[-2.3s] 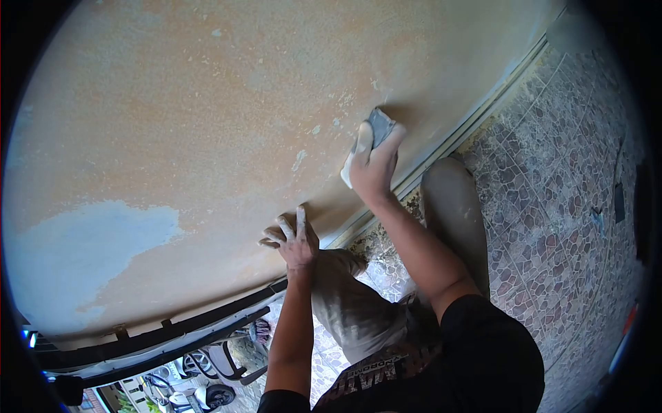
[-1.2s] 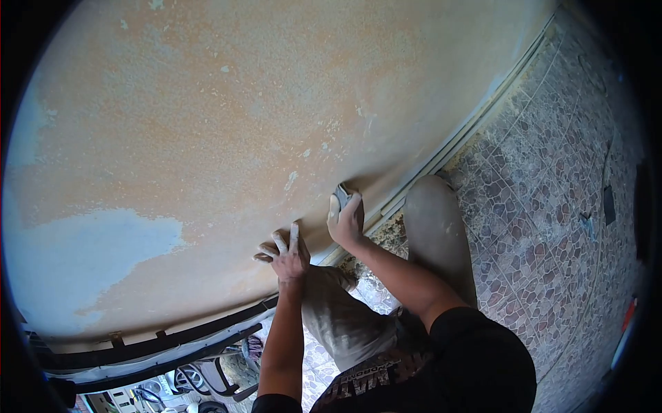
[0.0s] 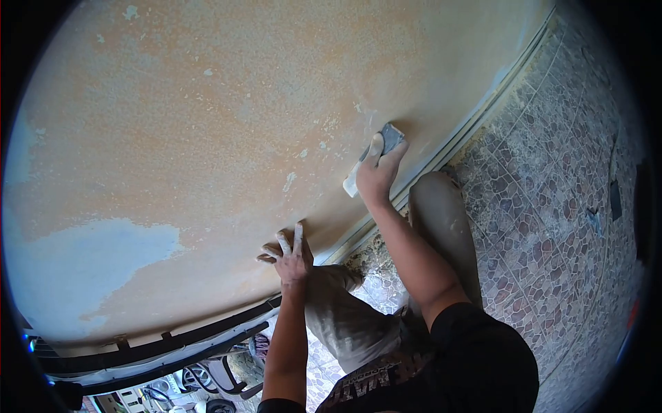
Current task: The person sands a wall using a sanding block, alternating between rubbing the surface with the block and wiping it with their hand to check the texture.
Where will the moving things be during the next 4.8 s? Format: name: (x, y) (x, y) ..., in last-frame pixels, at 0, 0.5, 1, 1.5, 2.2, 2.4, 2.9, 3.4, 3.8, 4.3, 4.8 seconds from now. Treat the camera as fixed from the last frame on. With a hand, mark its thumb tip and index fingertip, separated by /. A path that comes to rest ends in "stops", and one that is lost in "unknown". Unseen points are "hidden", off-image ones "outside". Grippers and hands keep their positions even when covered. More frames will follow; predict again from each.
sanding block wrapped in dark sandpaper: (373, 157) (360, 172) (344, 197) (343, 200) (386, 156) (393, 155) (363, 198) (379, 183) (374, 171) (381, 161) (373, 160)
right hand: (376, 137)/(385, 140) (350, 163)/(364, 160) (335, 194)/(346, 187) (334, 191)/(349, 184) (397, 137)/(405, 136) (415, 129)/(416, 129) (346, 186)/(369, 180) (385, 172)/(391, 170) (369, 162)/(394, 154) (388, 130)/(402, 133) (367, 154)/(381, 149)

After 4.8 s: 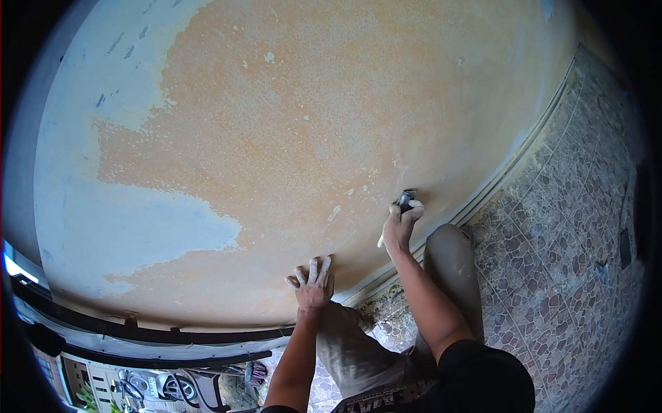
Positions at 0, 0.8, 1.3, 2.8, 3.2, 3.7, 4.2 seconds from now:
sanding block wrapped in dark sandpaper: (399, 211) (394, 210) (392, 209) (393, 210) (390, 210) (360, 279) hidden
left hand: (335, 279)/(327, 259) (229, 268)/(207, 288) (199, 266)/(161, 276) (109, 272)/(90, 285) (118, 283)/(101, 294) (146, 281)/(121, 294) (149, 287)/(124, 295)
right hand: (395, 204)/(407, 202) (388, 200)/(407, 194) (389, 198)/(408, 193) (391, 199)/(409, 193) (389, 198)/(408, 194) (352, 284)/(357, 260) (393, 353)/(397, 347)

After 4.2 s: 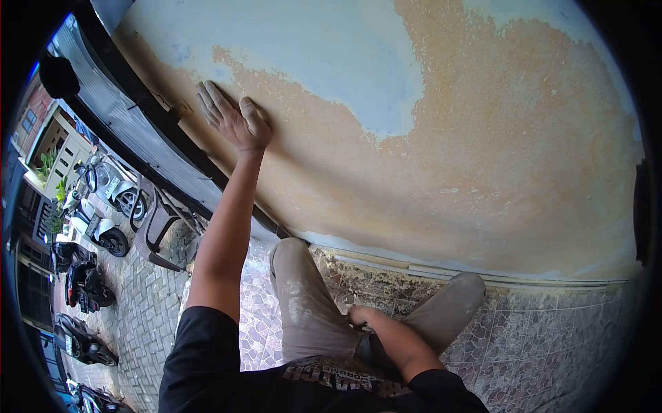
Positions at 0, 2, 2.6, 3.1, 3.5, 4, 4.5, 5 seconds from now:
sanding block wrapped in dark sandpaper: hidden (326, 294) (341, 296) (266, 144) outside outside (232, 91) (196, 72)
left hand: (248, 97)/(206, 82) (244, 284)/(246, 283) (103, 187)/(99, 177) unknown
right hand: (344, 323)/(350, 322) (310, 281)/(325, 282) (337, 276)/(340, 250) unknown

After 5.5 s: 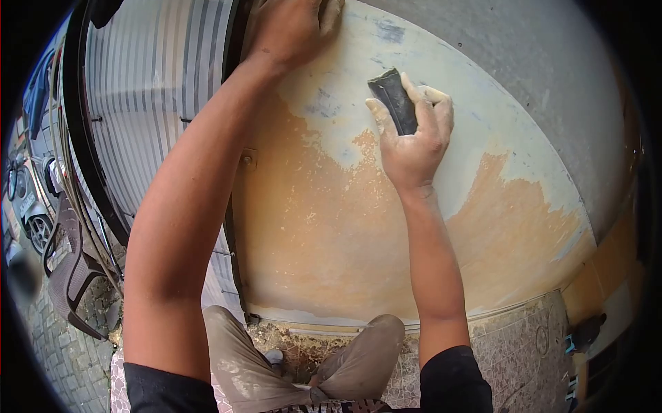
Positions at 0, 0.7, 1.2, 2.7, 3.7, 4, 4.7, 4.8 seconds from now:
sanding block wrapped in dark sandpaper: (399, 106) (345, 168) (331, 145) (353, 188) (343, 183) (392, 136) (319, 221) (315, 235)
left hand: outside (337, 4)/outside (334, 3)/outside (335, 33)/outside (302, 172)/(299, 139) (287, 168)/(291, 140) stops
right hand: (372, 107)/(403, 82) (322, 165)/(345, 147) (317, 144)/(335, 123) (335, 187)/(359, 171) (331, 180)/(353, 162) (360, 137)/(391, 119) (310, 219)/(323, 201) (308, 233)/(316, 215)

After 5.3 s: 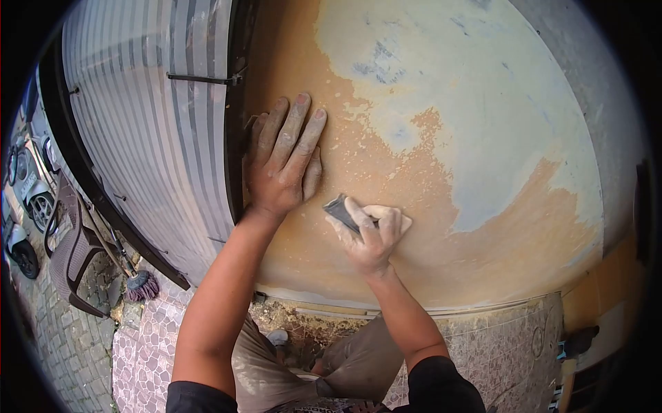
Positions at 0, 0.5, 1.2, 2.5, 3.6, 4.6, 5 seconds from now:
sanding block wrapped in dark sandpaper: (358, 216) (372, 210) (471, 176) (419, 205) (363, 279) (373, 293) (357, 74)
left hand: (309, 149)/(321, 111) (308, 149)/(318, 112) (303, 152)/(312, 114) (302, 154)/(313, 116) (327, 206)/(333, 172) (350, 272)/(355, 228) (372, 83)/(365, 47)
right hand: (341, 207)/(361, 188) (356, 199)/(381, 182) (433, 169)/(470, 167) (383, 201)/(417, 189) (390, 247)/(356, 239) (411, 260)/(377, 252) (456, 18)/outside

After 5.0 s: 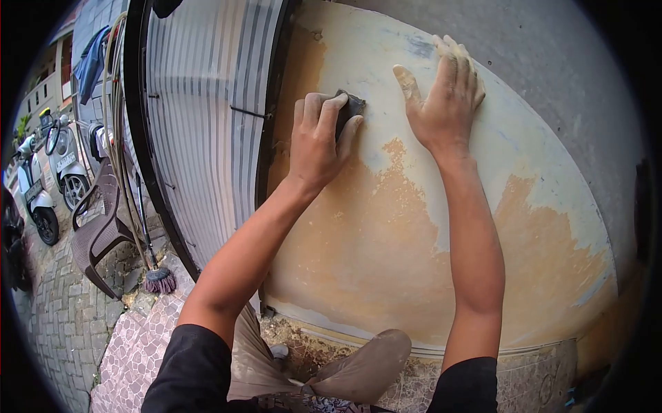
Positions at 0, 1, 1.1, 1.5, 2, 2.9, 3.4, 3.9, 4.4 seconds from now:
sanding block wrapped in dark sandpaper: (339, 117) (338, 117) (343, 145) (349, 124) (347, 121) (356, 120) (352, 102) (350, 64) (342, 51)
left hand: (351, 122)/(343, 100) (357, 124)/(346, 102) (357, 146)/(347, 125) (363, 133)/(354, 114) (357, 126)/(351, 108) (371, 132)/(367, 114) (367, 120)/(364, 98) (367, 75)/(358, 54) (349, 69)/(346, 39)
right hand: (399, 72)/(438, 42) (386, 51)/(421, 28) (386, 50)/(421, 28) (387, 50)/(423, 26) (412, 67)/(441, 39) (413, 59)/(446, 40) (410, 67)/(445, 41) stops

